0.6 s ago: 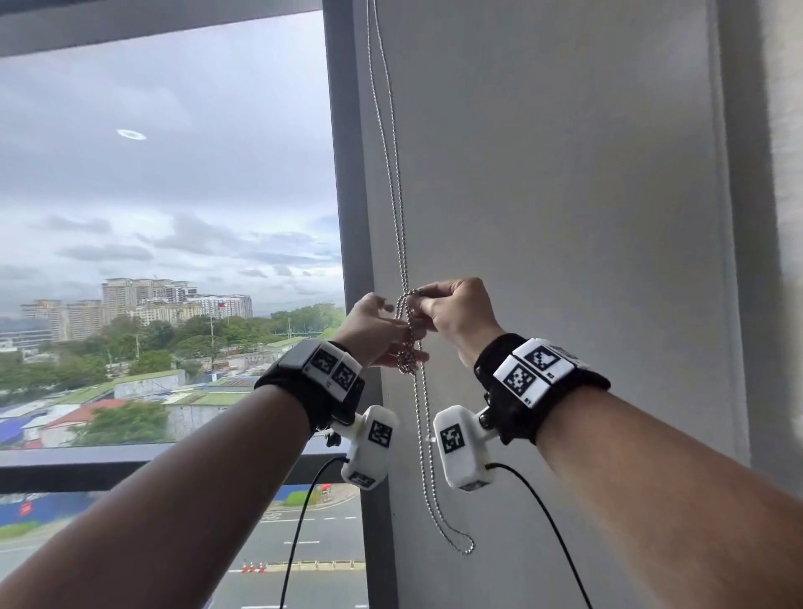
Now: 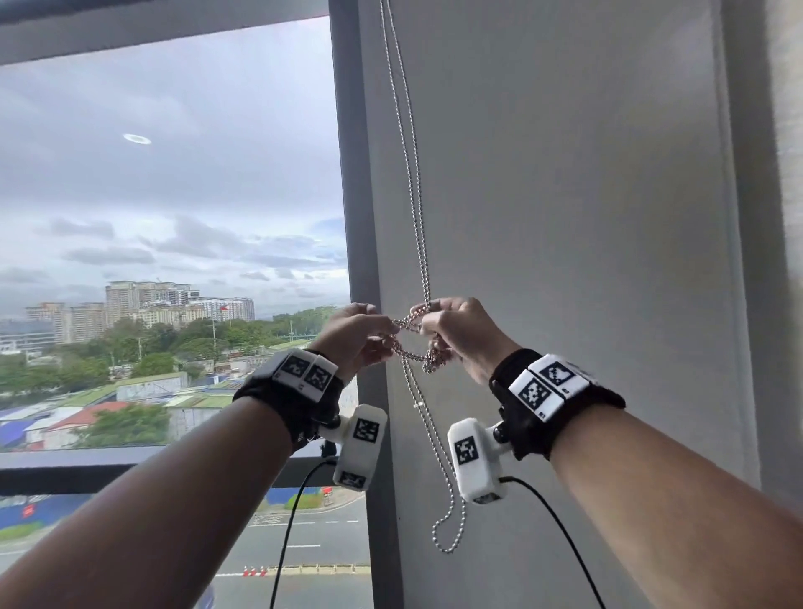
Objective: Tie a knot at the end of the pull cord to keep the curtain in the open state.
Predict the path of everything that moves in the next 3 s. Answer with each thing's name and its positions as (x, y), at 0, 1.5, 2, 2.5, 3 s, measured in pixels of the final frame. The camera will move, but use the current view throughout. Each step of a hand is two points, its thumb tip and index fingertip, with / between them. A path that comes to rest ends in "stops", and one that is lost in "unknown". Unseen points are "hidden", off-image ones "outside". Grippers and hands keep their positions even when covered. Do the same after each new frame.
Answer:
beaded curtain pull cord: (418, 329) (442, 345) (430, 351) (433, 356) (427, 363)
left hand: (397, 334)/(384, 321) (407, 467)/(386, 483) (432, 365)/(436, 370) (433, 369)/(433, 381) (434, 389)/(443, 397)
right hand: (428, 331)/(415, 325) (444, 343)/(440, 356) (423, 347)/(432, 360) (434, 361)/(442, 353) (437, 375)/(437, 361)

